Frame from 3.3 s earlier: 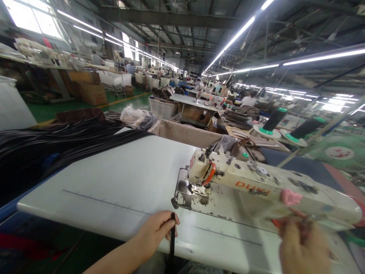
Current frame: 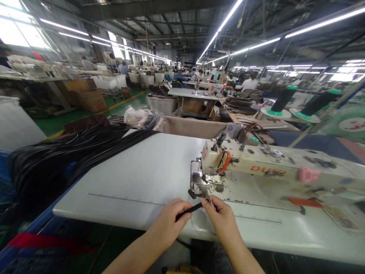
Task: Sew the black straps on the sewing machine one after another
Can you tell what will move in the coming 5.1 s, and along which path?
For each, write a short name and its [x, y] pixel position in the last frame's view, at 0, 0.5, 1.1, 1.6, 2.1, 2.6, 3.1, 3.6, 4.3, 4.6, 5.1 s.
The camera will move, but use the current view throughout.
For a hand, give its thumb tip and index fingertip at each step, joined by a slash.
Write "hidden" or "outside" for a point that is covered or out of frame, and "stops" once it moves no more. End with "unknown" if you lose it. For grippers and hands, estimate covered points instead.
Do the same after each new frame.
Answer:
black strap: [191, 210] [179, 243] [181, 189] [162, 145] [152, 159] [151, 160] [150, 162] [151, 162] [147, 165] stops
pink-handled thread snips: [210, 202] [207, 205] [282, 212] [318, 249] [217, 210] [217, 214] [211, 220] [209, 222] [204, 204] stops
left hand: [191, 214]/[193, 212] [190, 204]/[194, 206] [172, 192]/[172, 192] [156, 153]/[155, 154] [200, 220]/[215, 211] [178, 190]/[178, 172] [196, 196]/[197, 180] [197, 197]/[200, 178] [198, 195]/[201, 180] [197, 192]/[202, 179] [196, 188]/[202, 179]
right hand: [201, 197]/[207, 210] [201, 204]/[202, 207] [260, 202]/[255, 202] [273, 216]/[267, 216] [209, 201]/[201, 192] [215, 205]/[205, 195] [214, 210]/[202, 198] [210, 210]/[200, 200] [207, 196]/[203, 191] [208, 196]/[204, 190] [210, 196]/[204, 191]

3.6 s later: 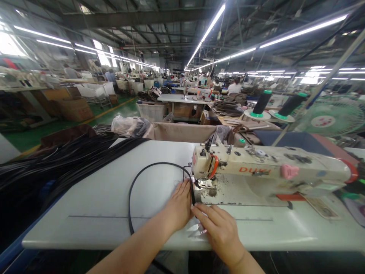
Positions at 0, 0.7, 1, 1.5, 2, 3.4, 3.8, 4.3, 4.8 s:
black strap: [140, 172] [136, 176] [136, 175] [136, 177] [136, 177] [134, 179] [132, 181] [132, 181] [127, 179]
pink-handled thread snips: [202, 231] [198, 211] [198, 209] [198, 209] [197, 206] [199, 210] [200, 208] [201, 207] [202, 204]
left hand: [191, 204]/[193, 184] [191, 202]/[194, 186] [190, 198]/[195, 185] [190, 195]/[195, 184] [189, 194]/[195, 184] [189, 198]/[196, 189] stops
right hand: [202, 217]/[192, 208] [200, 202]/[196, 197] [201, 202]/[197, 196] [204, 202]/[198, 197] [202, 198]/[197, 195] [205, 203]/[197, 193] [207, 203]/[200, 198] [207, 202]/[201, 196] [206, 200]/[202, 195]

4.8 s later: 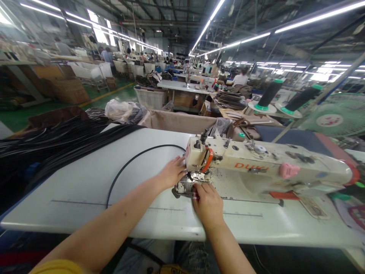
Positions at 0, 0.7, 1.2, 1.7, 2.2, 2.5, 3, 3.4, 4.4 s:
black strap: [116, 166] [109, 163] [90, 178] [183, 183] [174, 228] [180, 226] [181, 226] [187, 216] [187, 213]
pink-handled thread snips: [193, 196] [192, 194] [193, 193] [196, 192] [200, 192] [202, 192] [209, 196] [194, 195] [200, 192]
right hand: [197, 191]/[194, 186] [197, 191]/[194, 185] [197, 191]/[194, 187] [200, 190]/[196, 187] [203, 190]/[198, 186] [205, 190]/[199, 185] [204, 194]/[206, 190] [196, 194]/[197, 195] [196, 189]/[199, 192]

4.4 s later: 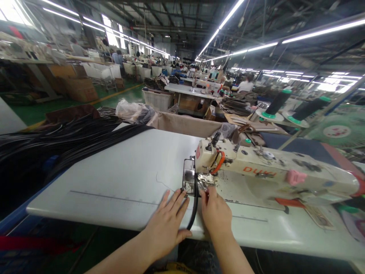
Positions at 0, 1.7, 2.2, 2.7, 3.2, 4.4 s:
black strap: [194, 213] [190, 227] [184, 231] [187, 230] [204, 233] [197, 222]
pink-handled thread snips: [206, 194] [197, 214] [194, 215] [196, 217] [201, 215] [272, 167]
right hand: [203, 191]/[206, 193] [193, 207]/[194, 196] [191, 210]/[192, 197] [192, 209]/[192, 197] [197, 208]/[194, 198] [265, 159]/[266, 147]

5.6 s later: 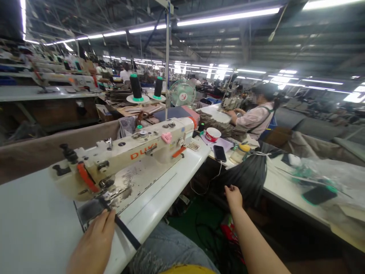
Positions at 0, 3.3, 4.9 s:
black strap: [127, 231] [127, 221] [97, 192]
right hand: [225, 183]/[228, 185] [141, 240]/[139, 220] unknown

